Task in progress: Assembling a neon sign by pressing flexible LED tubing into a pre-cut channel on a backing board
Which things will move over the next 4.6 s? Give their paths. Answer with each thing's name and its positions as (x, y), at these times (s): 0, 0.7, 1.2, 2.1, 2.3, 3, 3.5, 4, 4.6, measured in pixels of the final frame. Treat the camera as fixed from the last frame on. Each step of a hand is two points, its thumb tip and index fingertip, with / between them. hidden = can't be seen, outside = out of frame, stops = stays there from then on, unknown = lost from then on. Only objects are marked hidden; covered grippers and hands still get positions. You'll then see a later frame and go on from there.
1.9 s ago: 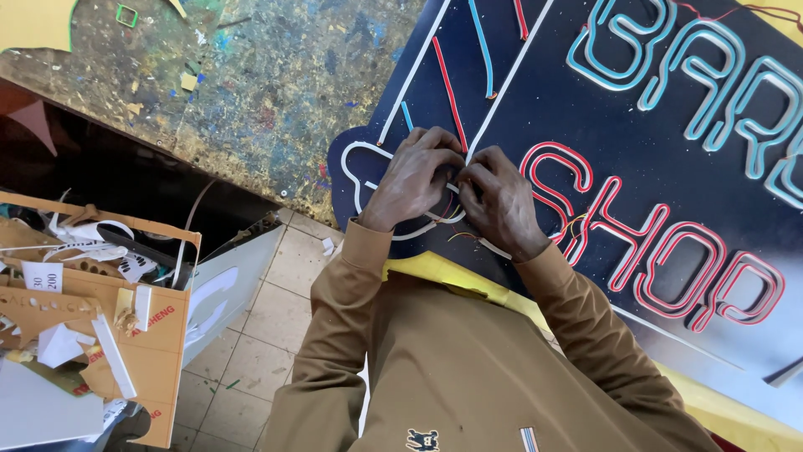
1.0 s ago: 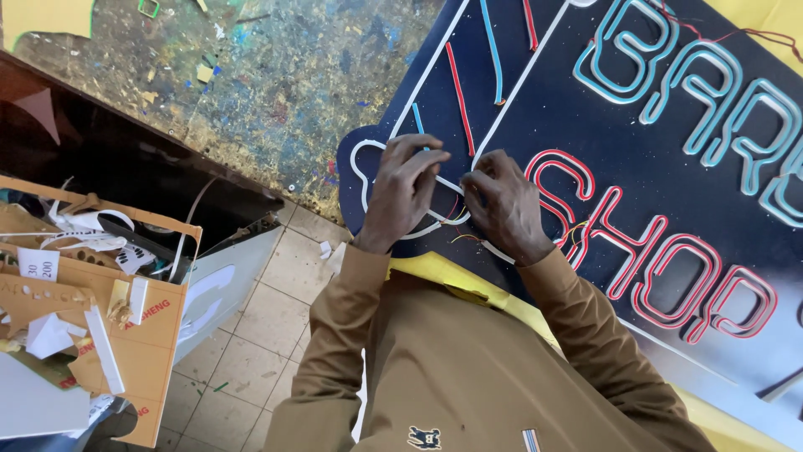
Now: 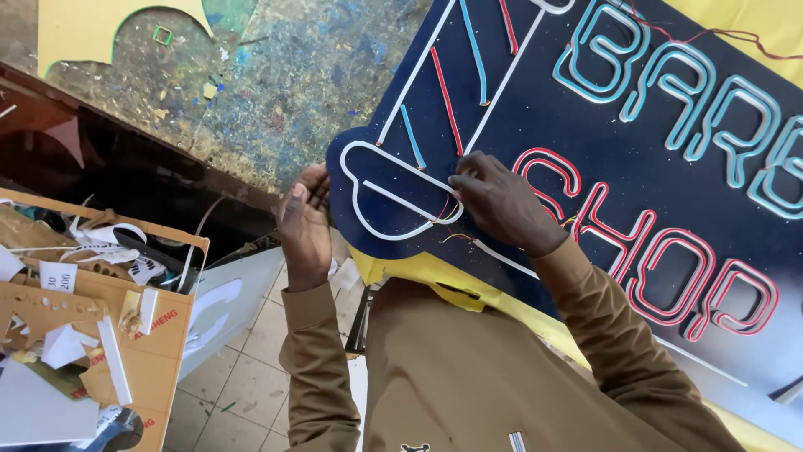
left hand: (299, 188)/(317, 169) (281, 185)/(308, 168) (280, 185)/(307, 169) (276, 187)/(309, 168) (277, 187)/(309, 169) (283, 187)/(310, 172) stops
right hand: (456, 192)/(454, 190) (457, 186)/(453, 169) (464, 188)/(451, 184) (458, 187)/(450, 182) (460, 189)/(453, 184) (456, 191)/(451, 188) (455, 187)/(448, 182) stops

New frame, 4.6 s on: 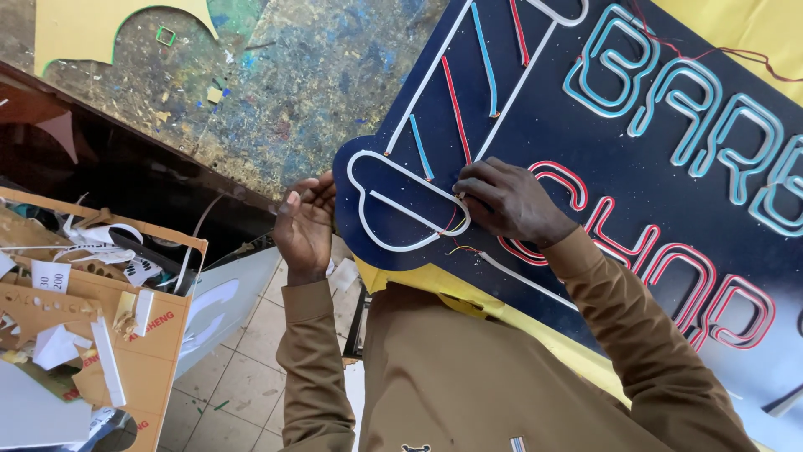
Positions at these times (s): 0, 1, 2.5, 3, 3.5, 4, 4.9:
right hand: (460, 196)/(456, 193) (458, 198)/(462, 196) (474, 187)/(461, 178) (469, 173)/(470, 177) (479, 166)/(473, 173) (482, 165)/(476, 178) (492, 185)/(479, 166)

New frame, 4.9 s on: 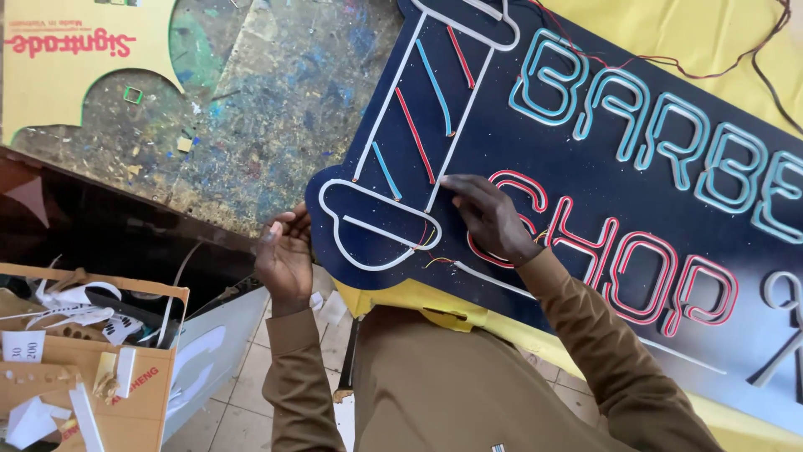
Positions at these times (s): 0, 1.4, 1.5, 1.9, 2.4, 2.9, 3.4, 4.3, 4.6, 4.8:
curved white LED tubing: (379, 231) (379, 231) (379, 231) (379, 231) (382, 220) (390, 257) (357, 230) (376, 217) stops
thin red and yellow lead wire: (424, 234) (424, 234) (424, 234) (424, 234) (424, 234) (441, 283) (412, 258) (429, 256) (426, 253) hidden
left hand: (275, 227)/(289, 216) (390, 235)/(389, 217) (420, 233)/(420, 216) (404, 255)/(404, 245) (412, 260)/(405, 246) (427, 292)/(427, 294) (398, 266)/(400, 263) (395, 254)/(392, 250) (392, 246)/(390, 259) (395, 238)/(390, 251)
right hand: (456, 199)/(441, 183) (451, 245)/(441, 226) (457, 251)/(450, 232) (499, 236)/(483, 225) (462, 282)/(453, 279) (453, 281)/(442, 279) (414, 256)/(406, 251) (418, 260)/(415, 246) (419, 253)/(413, 244) (426, 260)/(416, 246)

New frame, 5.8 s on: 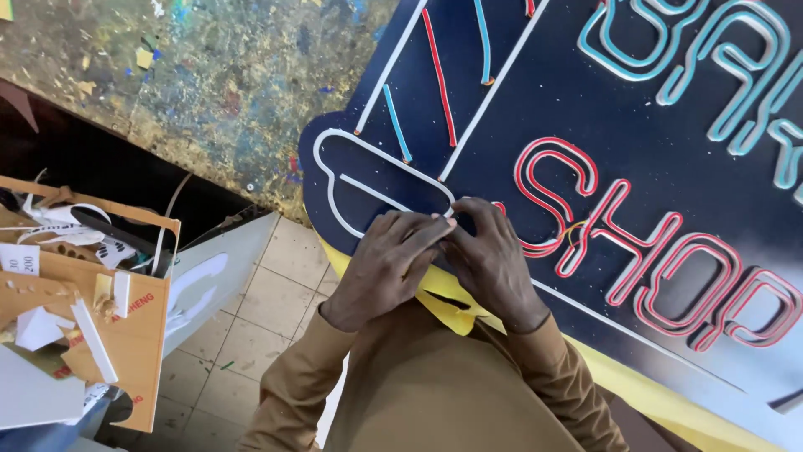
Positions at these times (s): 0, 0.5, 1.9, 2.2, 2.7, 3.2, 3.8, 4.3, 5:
curved white LED tubing: (379, 192) (411, 230) (371, 201) (368, 200) (355, 194) (371, 200) (373, 193) stops
thin red and yellow lead wire: hidden hidden (432, 212) (429, 215) (406, 198) (418, 207) (424, 224) stops
left hand: (438, 248)/(458, 223) (465, 306)/(480, 259) (428, 225)/(426, 225) (428, 216)/(429, 215) (404, 209)/(404, 214) (329, 204)/(317, 183) (398, 236)/(408, 228) (394, 240)/(408, 233) (393, 240)/(410, 232)
right hand: (445, 240)/(442, 227) (538, 263)/(585, 208) (443, 233)/(441, 207) (436, 226)/(432, 209) (406, 223)/(409, 208) (421, 223)/(415, 218) (425, 230)/(416, 226) (423, 223)/(414, 219) (421, 228)/(413, 227)

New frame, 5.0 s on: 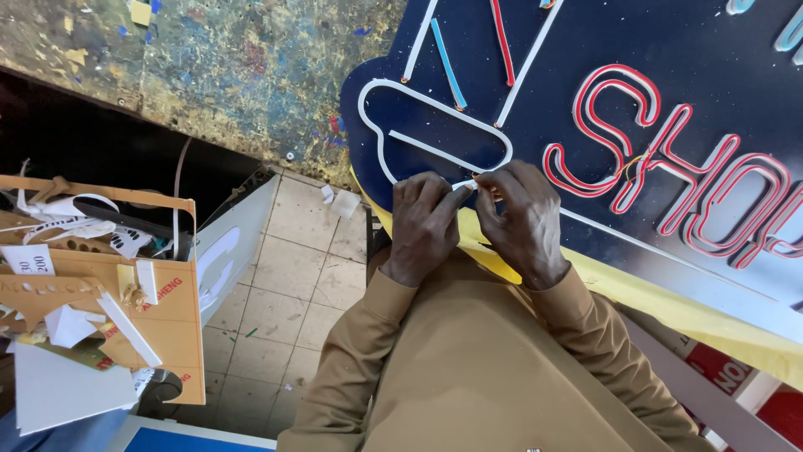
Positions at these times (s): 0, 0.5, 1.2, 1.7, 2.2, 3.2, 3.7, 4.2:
right hand: (487, 183)/(479, 182) (479, 180)/(471, 178) (478, 176)/(472, 172) (479, 185)/(474, 165) (478, 180)/(470, 174) stops

